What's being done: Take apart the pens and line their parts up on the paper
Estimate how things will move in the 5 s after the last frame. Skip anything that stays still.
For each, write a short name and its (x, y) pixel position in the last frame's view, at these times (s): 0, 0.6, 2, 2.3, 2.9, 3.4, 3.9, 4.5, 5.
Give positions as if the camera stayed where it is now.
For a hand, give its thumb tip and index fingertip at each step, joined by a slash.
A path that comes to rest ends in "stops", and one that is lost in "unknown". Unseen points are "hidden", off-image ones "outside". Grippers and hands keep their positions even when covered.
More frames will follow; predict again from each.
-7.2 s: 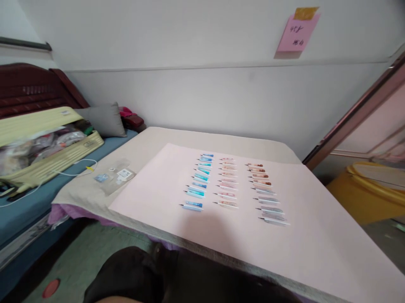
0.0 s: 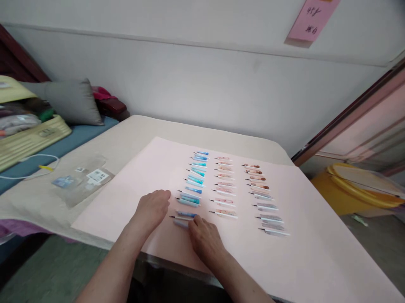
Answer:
pale blue pen grip section: (182, 223) (192, 199) (175, 189) (171, 188) (173, 189) (175, 187) (181, 190) (192, 194) (188, 192)
thin white ink refill: (182, 218) hidden (183, 219) (197, 198) (191, 206) (191, 204) (195, 204) (200, 204) (196, 202)
left hand: (166, 201)/(168, 203) (194, 197)/(194, 196) (174, 189)/(175, 185) (171, 188)/(173, 184) (174, 188)/(175, 183) (176, 186)/(175, 182) (184, 190)/(183, 186) (198, 196)/(197, 197) (194, 192)/(194, 194)
right hand: (194, 228)/(191, 229) (201, 209)/(198, 207) (199, 223)/(195, 225) (209, 212)/(206, 215) (208, 217)/(205, 221) (209, 218)/(206, 224) (208, 214)/(205, 220) (207, 210)/(207, 215) (204, 208)/(207, 211)

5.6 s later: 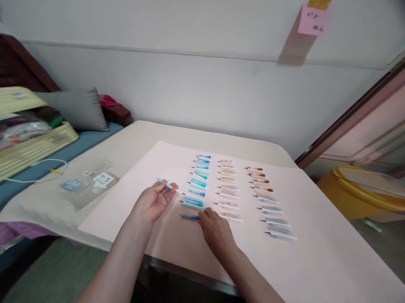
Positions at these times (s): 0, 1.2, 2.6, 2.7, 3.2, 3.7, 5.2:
right hand: (205, 219)/(200, 217) (184, 216)/(183, 215) (186, 211)/(183, 215) (190, 207)/(187, 210) (189, 209)/(184, 211) (186, 214)/(183, 217) (195, 214)/(195, 217)

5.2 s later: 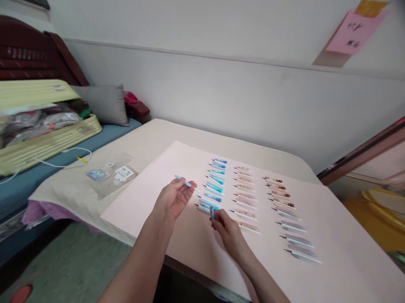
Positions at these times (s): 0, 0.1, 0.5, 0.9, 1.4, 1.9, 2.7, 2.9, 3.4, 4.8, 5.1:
pale blue pen grip section: (184, 181) (185, 181) (196, 186) (202, 188) (208, 190) (212, 189) (214, 190) (211, 190) stops
thin white ink refill: (195, 189) (196, 190) (207, 199) (211, 201) hidden hidden hidden hidden hidden hidden hidden
blue patterned pen barrel: (212, 215) (213, 214) (215, 213) (218, 213) (220, 211) (221, 211) (222, 210) (223, 214) (219, 214) (222, 218) (222, 220)
left hand: (186, 180)/(184, 180) (188, 180)/(186, 181) (200, 183)/(198, 184) (208, 185)/(205, 187) (212, 188)/(211, 191) (217, 190)/(218, 194) (220, 189)/(220, 193) (218, 191)/(216, 193) (216, 191)/(214, 192) (213, 191)/(207, 182) (212, 190)/(206, 182)
right hand: (215, 220)/(215, 222) (215, 218)/(215, 221) (221, 221)/(218, 220) (224, 219)/(220, 218) (225, 218)/(222, 219) (223, 216)/(219, 217) (224, 214)/(222, 223) (225, 214)/(220, 220) (222, 216)/(219, 221) (225, 214)/(220, 221) (224, 213)/(217, 219)

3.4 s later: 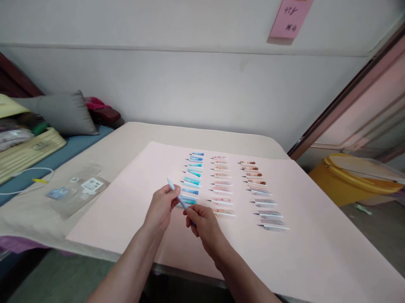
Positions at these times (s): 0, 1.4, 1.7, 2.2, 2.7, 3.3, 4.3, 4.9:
left hand: (180, 187)/(180, 187) (177, 187)/(173, 180) (176, 187)/(172, 180) (171, 184)/(166, 179) (170, 183)/(166, 179) (179, 185)/(178, 182) (180, 186)/(181, 189) (172, 180)/(172, 184)
right hand: (188, 210)/(185, 215) (187, 207)/(185, 215) (188, 206)/(182, 214) (189, 205)/(187, 208) (186, 209)/(188, 206) (190, 206)/(188, 215) (192, 204)/(186, 210) (195, 203)/(187, 212)

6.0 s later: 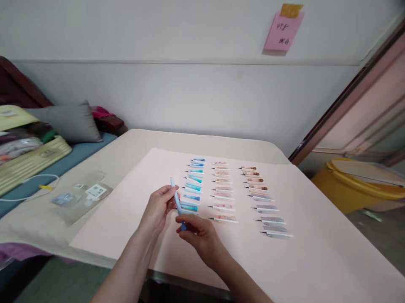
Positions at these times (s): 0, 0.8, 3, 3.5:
pale blue pen grip section: (174, 188) (134, 187) (122, 198) (120, 197)
blue patterned pen barrel: (181, 216) hidden (106, 214) (102, 214)
left hand: (176, 188)/(179, 188) (127, 195)/(131, 194) (145, 201)/(136, 200) (140, 199)/(124, 198)

